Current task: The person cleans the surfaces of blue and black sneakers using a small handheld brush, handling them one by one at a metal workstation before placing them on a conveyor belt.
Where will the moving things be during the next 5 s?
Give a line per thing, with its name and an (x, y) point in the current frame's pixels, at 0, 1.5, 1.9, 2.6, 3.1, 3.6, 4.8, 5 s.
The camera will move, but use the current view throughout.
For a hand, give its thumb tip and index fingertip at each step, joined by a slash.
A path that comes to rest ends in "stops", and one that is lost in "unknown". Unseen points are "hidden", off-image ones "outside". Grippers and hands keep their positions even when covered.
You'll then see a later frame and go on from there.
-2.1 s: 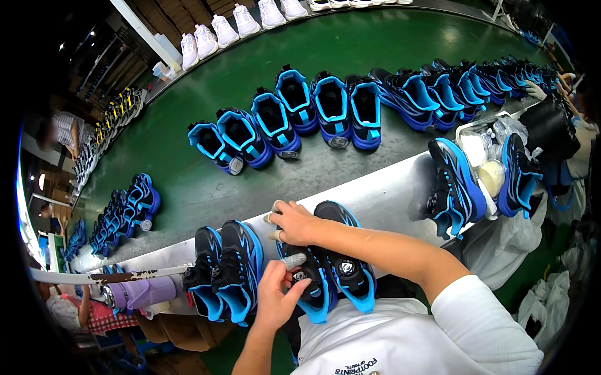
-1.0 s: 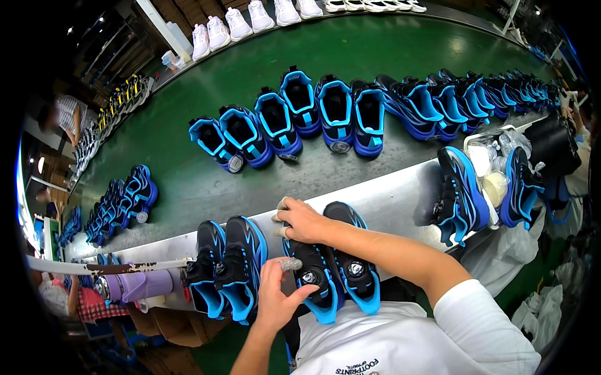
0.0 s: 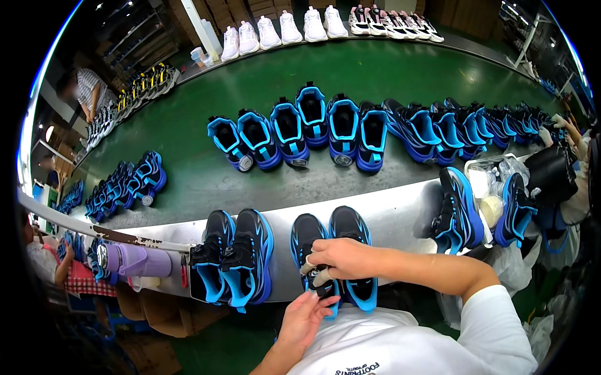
black and blue sneaker: (314, 262) (168, 162) (176, 169) (172, 176) stops
black and blue sneaker: (354, 258) (209, 151) (200, 161) (194, 166) stops
black and blue sneaker: (229, 142) (229, 142) (229, 142) (317, 230) (327, 244) (338, 243) (350, 248) (342, 247)
black and blue sneaker: (259, 139) (259, 139) (259, 139) (361, 226) (366, 248) (381, 243) (383, 248) (378, 248)
black and blue sneaker: (343, 128) (352, 115) (340, 122) stops
black and blue sneaker: (372, 137) (388, 122) (375, 130) stops
left hand: (315, 293)/(324, 291) (194, 162)/(194, 178) (192, 174)/(191, 177) (326, 280)/(309, 257) (328, 249)/(324, 237) (347, 276)/(352, 259) (358, 256)/(355, 247) (354, 260)/(352, 248)
right hand: (321, 281)/(308, 271) (362, 137)/(365, 121) (246, 169)/(237, 144) (360, 277)/(352, 263) (375, 250)/(366, 232) (385, 274)/(376, 256) (391, 262)/(388, 250) (383, 262)/(377, 249)

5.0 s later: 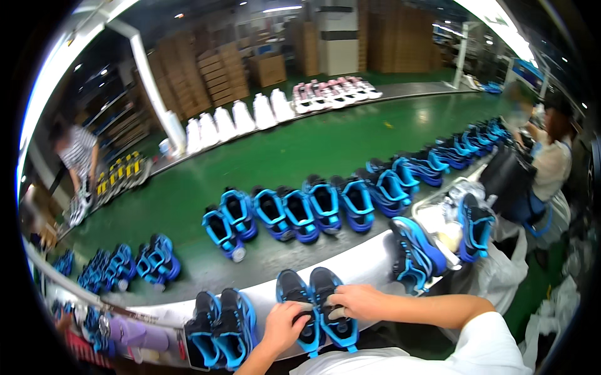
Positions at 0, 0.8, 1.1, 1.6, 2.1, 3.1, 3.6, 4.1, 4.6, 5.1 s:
black and blue sneaker: (298, 309) (302, 303) (305, 309) (306, 303) (306, 303) (306, 303) (306, 303) (306, 303) (312, 312) (311, 311)
left hand: (310, 318)/(306, 309) (314, 317)/(313, 312) (311, 318)/(313, 304) (345, 332)/(353, 329) (348, 325)/(355, 323) (348, 322)/(356, 324) (347, 323)/(356, 322) (347, 319)/(356, 319) (321, 317)/(314, 306) (319, 314)/(309, 303)
right hand: (336, 316)/(329, 307) (337, 318)/(330, 309) (339, 320)/(330, 312) (344, 315)/(337, 306) (348, 315)/(337, 307) (339, 317)/(318, 304) (349, 315)/(335, 306) (345, 314)/(335, 307) (290, 287)/(283, 270) (282, 287)/(276, 274)

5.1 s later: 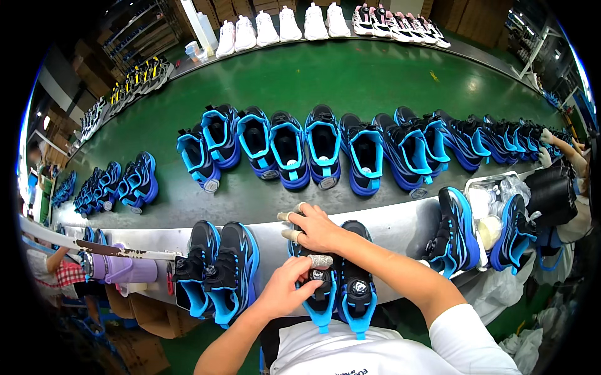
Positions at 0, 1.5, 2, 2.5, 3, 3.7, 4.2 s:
black and blue sneaker: (316, 277) (311, 269) (312, 272) (310, 271) (302, 274) (280, 222) (252, 143)
black and blue sneaker: (357, 277) (357, 277) (357, 277) (357, 277) (357, 277) (330, 237) (289, 148)
black and blue sneaker: (289, 150) (289, 150) (289, 150) (289, 150) (289, 150) (330, 139) (356, 116)
black and blue sneaker: (323, 146) (323, 146) (323, 146) (323, 146) (323, 146) (359, 134) (391, 120)
black and blue sneaker: (362, 155) (362, 155) (362, 155) (362, 155) (362, 155) (384, 136) (421, 132)
left hand: (327, 286)/(318, 268) (306, 299)/(318, 305) (326, 275)/(305, 271) (313, 288)/(304, 271) (318, 301)/(310, 284) (313, 256)/(306, 257) (240, 142)/(236, 144)
right hand: (287, 235)/(283, 216) (314, 289)/(302, 274) (320, 292)/(306, 255) (325, 287)/(305, 255) (308, 267)/(298, 237) (348, 175)/(355, 154) (343, 143)/(340, 122)

